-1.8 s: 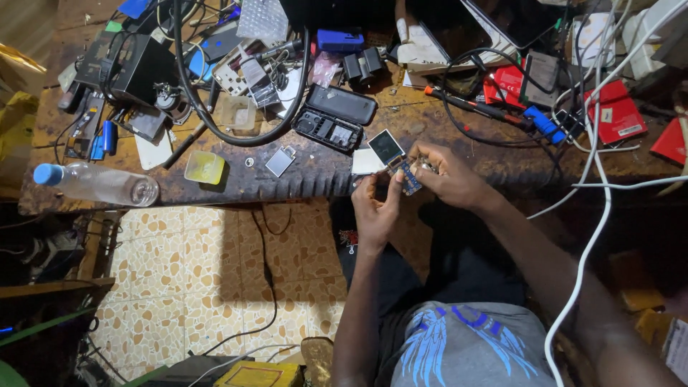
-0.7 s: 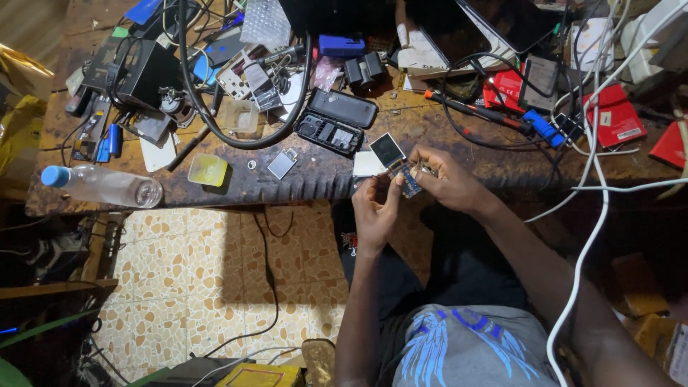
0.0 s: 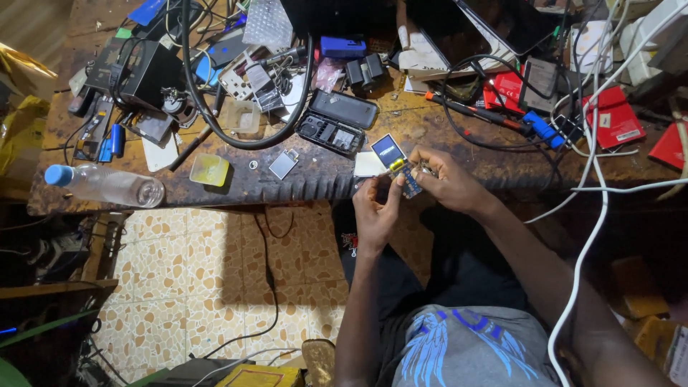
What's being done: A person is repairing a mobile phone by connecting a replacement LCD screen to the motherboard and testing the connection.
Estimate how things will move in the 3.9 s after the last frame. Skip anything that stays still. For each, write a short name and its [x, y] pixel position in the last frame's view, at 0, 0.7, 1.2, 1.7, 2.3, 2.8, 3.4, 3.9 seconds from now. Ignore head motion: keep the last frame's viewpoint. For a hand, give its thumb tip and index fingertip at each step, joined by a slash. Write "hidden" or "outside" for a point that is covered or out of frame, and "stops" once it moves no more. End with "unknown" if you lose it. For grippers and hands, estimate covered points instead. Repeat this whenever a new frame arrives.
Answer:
phone motherboard with LCD screen: [401, 169] [400, 169] [403, 164] [404, 155] stops
clear plastic keypad: [426, 169] [432, 152] [436, 136] stops
left hand: [402, 175]/[397, 186] [401, 176]/[399, 190] [400, 173]/[397, 177] stops
right hand: [412, 178]/[410, 176] [423, 160]/[418, 154] [443, 143]/[437, 120] [450, 162]/[447, 151] [454, 161]/[448, 153] [476, 167]/[458, 164] [461, 175]/[443, 169] [454, 175]/[439, 172]

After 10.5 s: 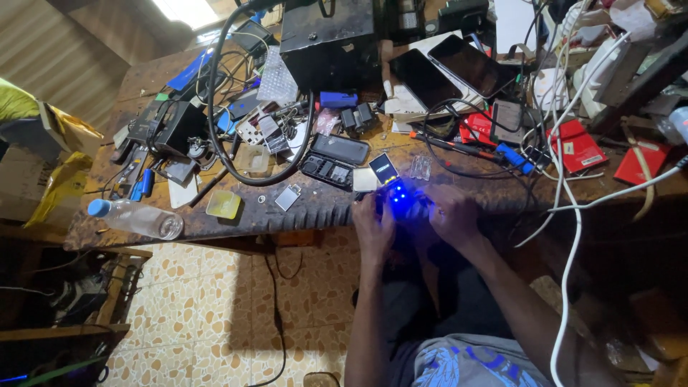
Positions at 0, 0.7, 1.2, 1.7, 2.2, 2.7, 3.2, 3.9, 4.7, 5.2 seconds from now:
phone motherboard with LCD screen: [392, 184] [391, 183] [392, 183] [392, 183] [393, 183] [393, 186] [386, 185] [387, 183] [377, 174] [395, 177]
black charging cable: [459, 101] [459, 101] [459, 101] [459, 101] [459, 101] [459, 101] [462, 99] [466, 95] [487, 148] [473, 152]
left hand: [388, 197]/[384, 199] [390, 193]/[385, 199] [391, 192]/[387, 197] [390, 193]/[386, 195] [391, 193]/[388, 195] [391, 193]/[388, 193] [386, 194]/[384, 197] [385, 193]/[381, 192] [380, 180]/[381, 184] [392, 181]/[399, 184]
right hand: [436, 203]/[421, 191] [432, 201]/[416, 195] [432, 201]/[416, 195] [430, 199]/[417, 195] [432, 195]/[417, 193] [525, 119]/[516, 109] [446, 124]/[446, 116] [448, 108]/[453, 104] [450, 182]/[438, 173] [430, 198]/[419, 204]

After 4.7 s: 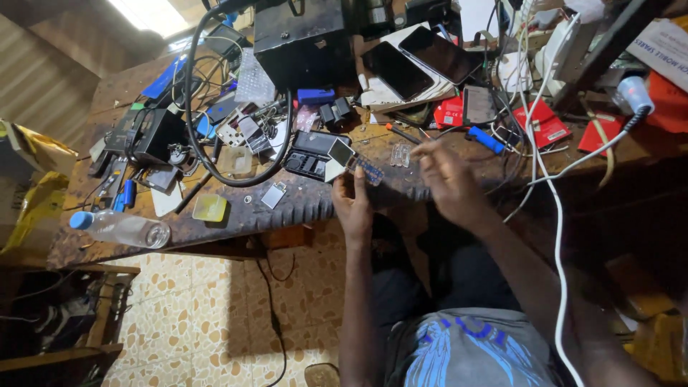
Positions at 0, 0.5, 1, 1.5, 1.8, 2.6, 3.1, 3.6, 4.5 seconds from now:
phone motherboard with LCD screen: [357, 163] [375, 165] [381, 166] [377, 166] [379, 168] [382, 165] [385, 166] [383, 166] [372, 156]
black charging cable: [457, 129] [448, 132] [452, 132] [456, 134] [458, 134] [455, 135] [441, 129] [433, 129] [454, 136]
left hand: [361, 169]/[362, 173] [372, 169]/[379, 172] [378, 171]/[384, 178] [374, 168]/[377, 173] [377, 173]/[380, 176] [385, 174]/[389, 174] [386, 175]/[384, 178] [388, 173]/[386, 179] [375, 163]/[375, 168]
right hand: [426, 164]/[414, 156] [408, 181]/[398, 187] [410, 189]/[404, 182] [410, 189]/[403, 178] [419, 181]/[407, 186] [412, 184]/[408, 175] [409, 173]/[402, 159] [400, 177]/[395, 165] [391, 183]/[397, 174]

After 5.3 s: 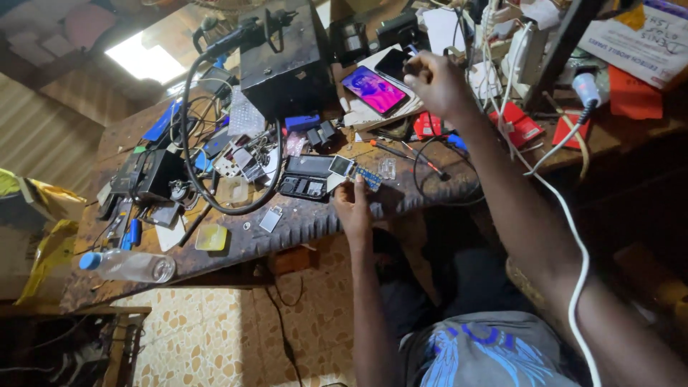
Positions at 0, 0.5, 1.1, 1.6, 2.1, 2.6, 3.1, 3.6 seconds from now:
phone motherboard with LCD screen: [357, 173] [358, 174] [363, 175] [364, 177] [362, 181] [367, 184] [369, 187] [357, 191]
black phone battery: hidden hidden hidden hidden [369, 180] [380, 173] [387, 168] [378, 164]
left hand: [356, 177]/[361, 185] [362, 179]/[363, 186] [365, 179]/[367, 186] [361, 180]/[367, 185] [364, 187]/[372, 189] [364, 187]/[372, 180] [368, 193]/[370, 193] [356, 198]/[357, 193]
right hand: [409, 81]/[407, 74] [405, 94]/[400, 82] [396, 191]/[390, 178] [377, 180]/[375, 181] [368, 182]/[360, 163] [391, 174]/[380, 155] [396, 173]/[389, 155] [389, 174]/[381, 156]

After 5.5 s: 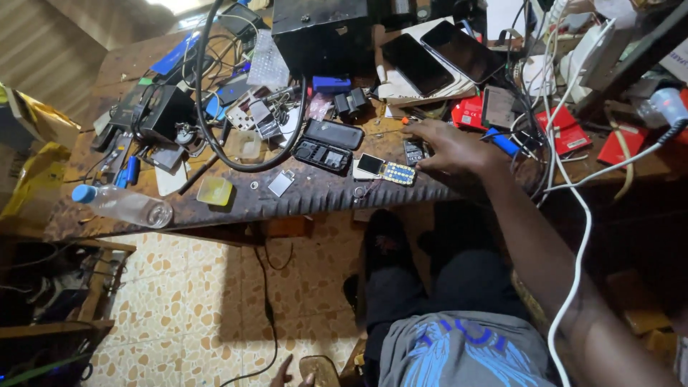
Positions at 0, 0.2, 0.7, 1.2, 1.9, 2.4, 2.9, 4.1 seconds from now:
black phone battery: [414, 151] [414, 146] [415, 206] [422, 223] [431, 227] [427, 220] [424, 214] [414, 218]
right hand: [420, 168]/[403, 128] [418, 161]/[402, 119] [424, 231]/[408, 178] [431, 252]/[415, 200] [448, 256]/[432, 220] [420, 220]/[392, 145] [510, 225]/[462, 154] [450, 213]/[450, 197]

